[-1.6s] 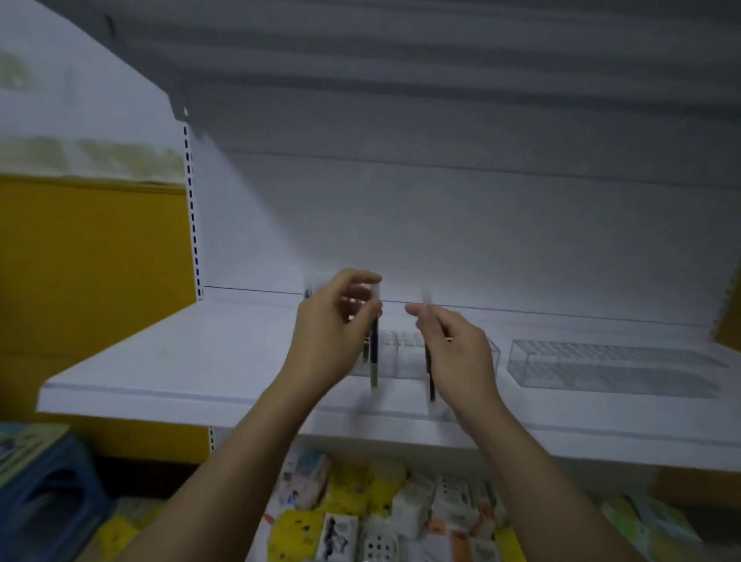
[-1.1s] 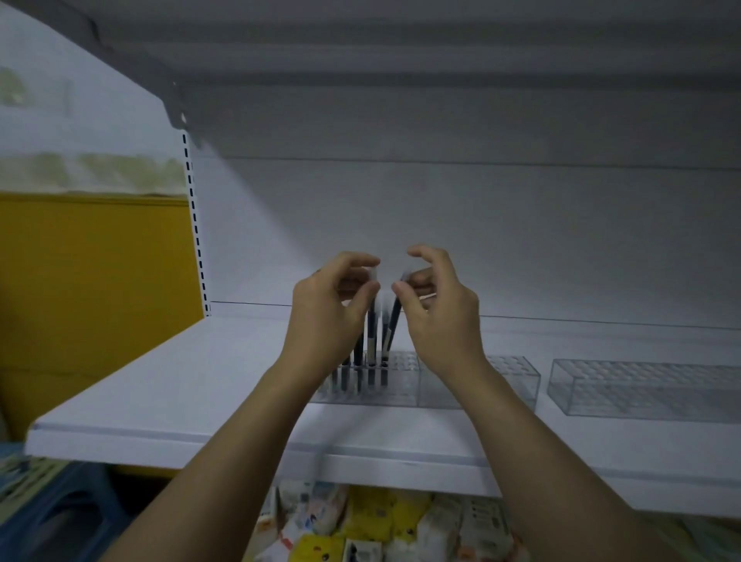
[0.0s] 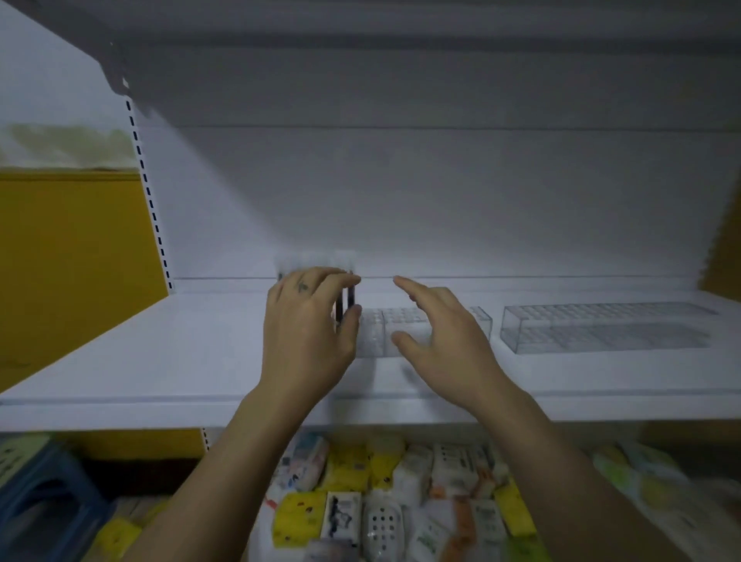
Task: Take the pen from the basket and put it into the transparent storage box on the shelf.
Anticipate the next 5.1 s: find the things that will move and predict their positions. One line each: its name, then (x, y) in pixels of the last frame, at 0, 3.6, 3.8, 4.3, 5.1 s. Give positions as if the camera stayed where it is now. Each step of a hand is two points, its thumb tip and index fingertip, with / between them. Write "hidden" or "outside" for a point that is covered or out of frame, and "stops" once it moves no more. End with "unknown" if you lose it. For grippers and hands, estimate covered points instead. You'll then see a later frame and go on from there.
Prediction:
black pen with clear cap: hidden hidden outside outside (427, 411)
black pen with clear cap: hidden hidden outside outside (479, 430)
left hand: (354, 309)/(353, 281) outside outside outside (445, 370)/(445, 345)
right hand: (394, 325)/(395, 270) outside outside outside (465, 395)/(473, 344)

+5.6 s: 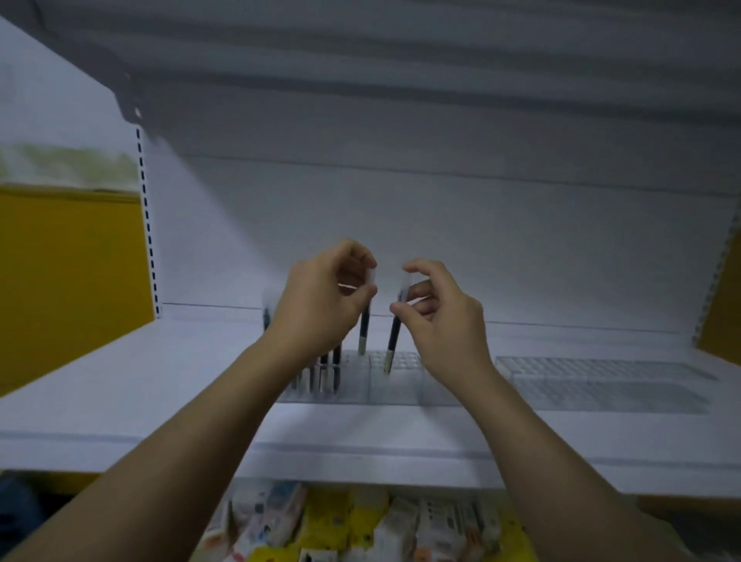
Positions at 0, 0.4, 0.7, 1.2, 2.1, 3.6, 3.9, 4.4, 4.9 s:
black pen with clear cap: (366, 313) (352, 306) (351, 324) (351, 328) (353, 339) stops
black pen with clear cap: (396, 324) (371, 310) (370, 310) (363, 327) (365, 338) stops
left hand: (376, 284)/(375, 267) (359, 273)/(359, 258) (359, 286)/(357, 276) (355, 285)/(355, 273) (364, 311)/(367, 282) outside outside unknown
right hand: (391, 300)/(400, 265) (371, 281)/(378, 252) (368, 281)/(375, 248) (355, 309)/(357, 273) (375, 336)/(380, 281) outside unknown

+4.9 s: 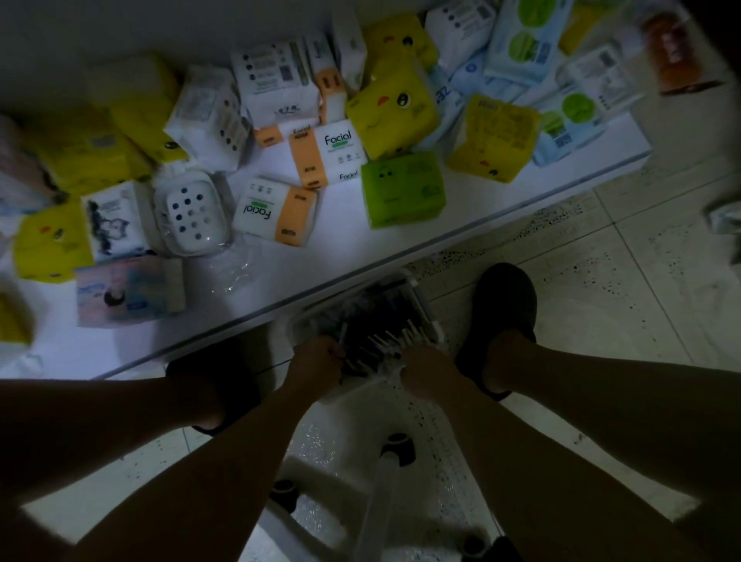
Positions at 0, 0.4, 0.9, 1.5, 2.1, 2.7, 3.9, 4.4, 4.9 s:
black pen with clear cap: (340, 344) (324, 341) (301, 265) hidden hidden hidden hidden hidden hidden
black pen with clear cap: (402, 359) (414, 337) (424, 283) hidden hidden hidden hidden hidden hidden
left hand: (334, 357)/(340, 350) (321, 364)/(330, 342) (280, 329)/(292, 334) unknown
right hand: (407, 369)/(407, 374) (417, 343)/(428, 354) (427, 324)/(415, 341) unknown

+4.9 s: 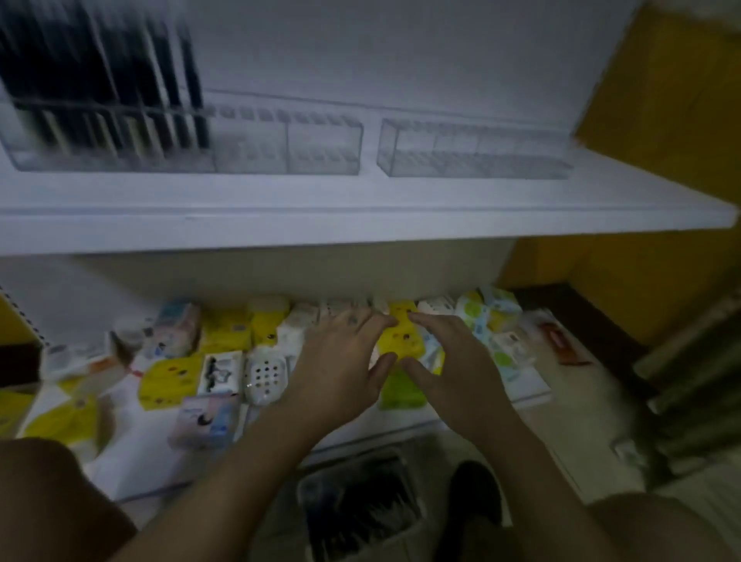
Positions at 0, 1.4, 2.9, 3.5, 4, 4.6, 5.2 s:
black pen with clear cap: hidden hidden (334, 464) (321, 339) (264, 204) outside (132, 4)
black pen with clear cap: hidden hidden (381, 446) (365, 338) (302, 208) (194, 27) (179, 28)
left hand: (399, 352)/(394, 327) (356, 553)/(344, 553) (327, 482)/(342, 489) (319, 334)/(338, 334) (257, 180)/(287, 189) outside outside
right hand: (397, 352)/(405, 311) (376, 554)/(374, 545) (388, 449)/(388, 458) (369, 351)/(353, 349) (297, 207)/(272, 224) outside outside

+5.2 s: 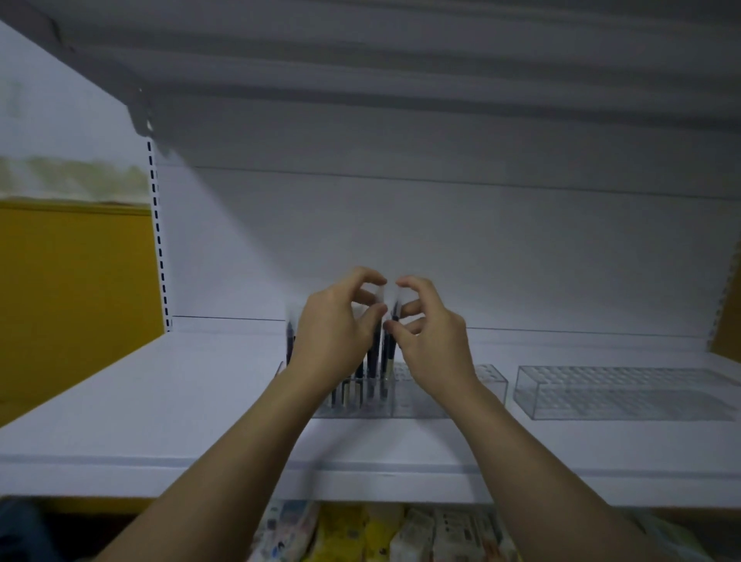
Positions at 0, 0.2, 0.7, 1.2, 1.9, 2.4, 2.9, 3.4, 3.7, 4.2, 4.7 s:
black pen with clear cap: (375, 336) (374, 353) stops
black pen with clear cap: (391, 336) (386, 353) stops
left hand: (385, 300)/(386, 280) (378, 313)/(376, 297) (407, 369)/(408, 337) outside/(548, 553) outside outside outside outside outside outside outside
right hand: (387, 317)/(392, 283) (382, 341)/(381, 303) (434, 383)/(444, 317) outside/(571, 533) outside outside outside outside outside outside outside

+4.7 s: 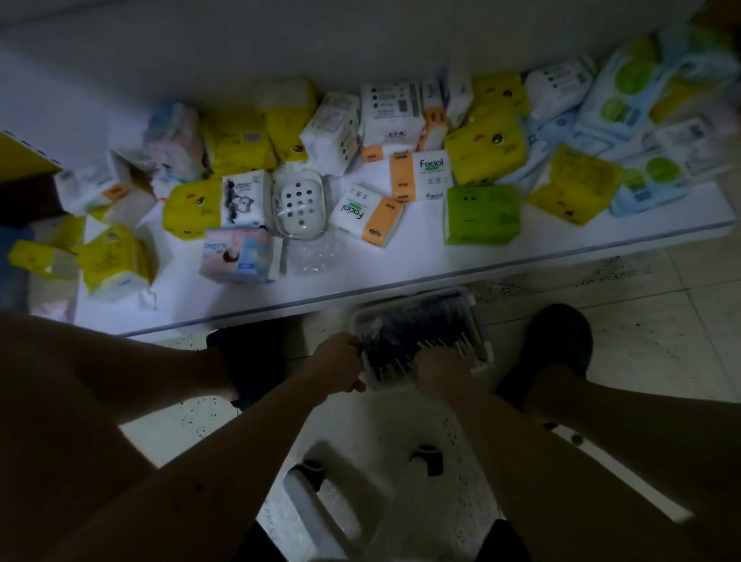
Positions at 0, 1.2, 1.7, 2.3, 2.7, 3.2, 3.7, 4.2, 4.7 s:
black pen with clear cap: (357, 353) (404, 184) outside hidden hidden hidden hidden hidden hidden
black pen with clear cap: (421, 357) (502, 230) hidden hidden hidden hidden hidden hidden hidden
left hand: (364, 360)/(362, 348) (390, 176)/(408, 156) unknown
right hand: (423, 374)/(430, 383) (534, 260)/(504, 229) unknown

